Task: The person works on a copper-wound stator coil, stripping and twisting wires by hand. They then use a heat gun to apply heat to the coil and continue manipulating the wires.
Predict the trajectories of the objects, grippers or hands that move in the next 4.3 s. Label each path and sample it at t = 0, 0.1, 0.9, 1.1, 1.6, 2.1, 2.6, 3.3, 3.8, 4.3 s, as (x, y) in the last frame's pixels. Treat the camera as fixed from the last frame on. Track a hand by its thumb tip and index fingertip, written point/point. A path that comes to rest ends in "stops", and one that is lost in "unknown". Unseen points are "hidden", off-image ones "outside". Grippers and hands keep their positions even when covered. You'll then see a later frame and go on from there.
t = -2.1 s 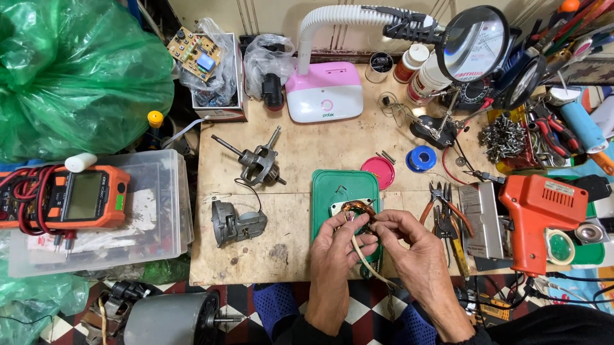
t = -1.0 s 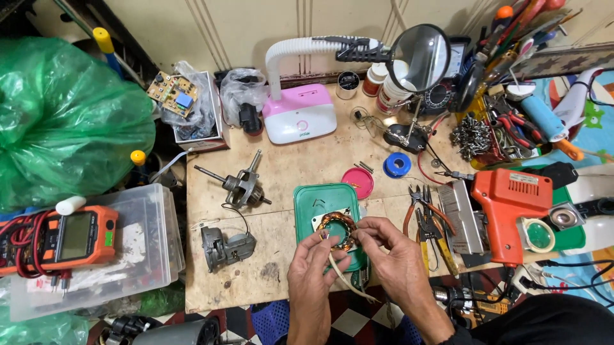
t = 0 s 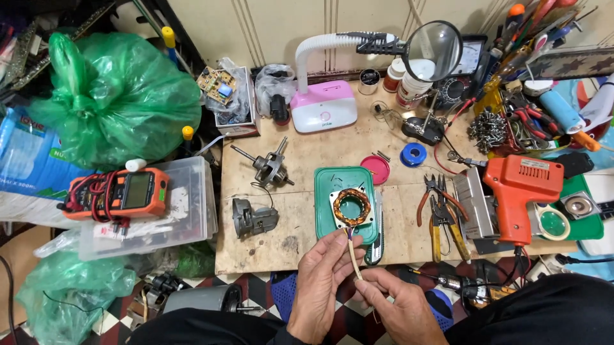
cream-sleeved cable with coloured wire ends: (355, 264) (355, 265) (378, 299) (380, 301) (383, 300) (382, 298) (381, 297) stops
left hand: (342, 236)/(348, 232) (341, 239)/(348, 232) (375, 263)/(377, 255) stops
right hand: (359, 283)/(358, 293) (359, 283)/(359, 296) (387, 254)/(383, 236) (388, 253)/(383, 238) (388, 254)/(385, 240) (387, 255)/(383, 246) stops

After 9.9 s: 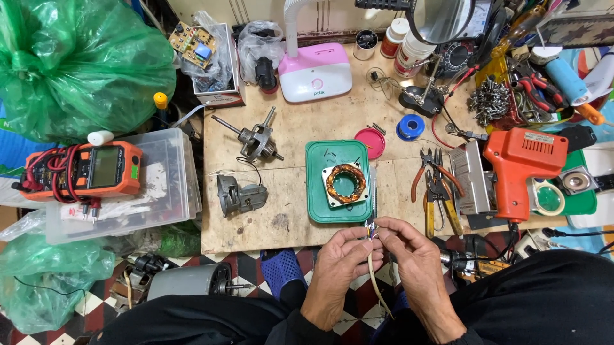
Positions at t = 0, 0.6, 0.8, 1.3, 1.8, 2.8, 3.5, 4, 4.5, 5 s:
cream-sleeved cable with coloured wire ends: (372, 274) (372, 274) (369, 274) (366, 271) (363, 268) (348, 275) (348, 273) (353, 214) (334, 203) (334, 206)
left hand: (372, 239)/(371, 232) (371, 240)/(372, 230) (371, 237)/(370, 231) (366, 236)/(368, 236) (373, 242)/(367, 234) (358, 235)/(363, 232) (359, 233)/(361, 229) (358, 206)/(358, 207) (334, 203)/(338, 200) (338, 205)/(341, 204)
right hand: (381, 234)/(376, 221) (382, 233)/(378, 220) (380, 234)/(376, 220) (381, 233)/(378, 220) (381, 229)/(380, 216) (371, 225)/(368, 218) (368, 227)/(363, 231) (380, 200)/(374, 199) (363, 172)/(366, 163) (374, 161)/(366, 167)

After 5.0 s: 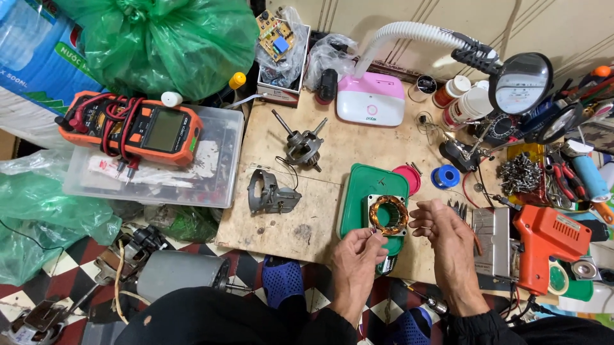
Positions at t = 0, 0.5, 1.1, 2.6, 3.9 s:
cream-sleeved cable with coloured wire ends: (373, 234) (372, 234) (373, 236) (372, 235) (370, 271)
left hand: (379, 234)/(379, 233) (378, 234)/(377, 235) (377, 236)/(378, 236) (376, 235)/(378, 236) (370, 196)/(369, 190)
right hand: (431, 203)/(416, 205) (413, 214)/(414, 210) (409, 198)/(405, 198) (409, 193)/(409, 197) (376, 162)/(382, 167)

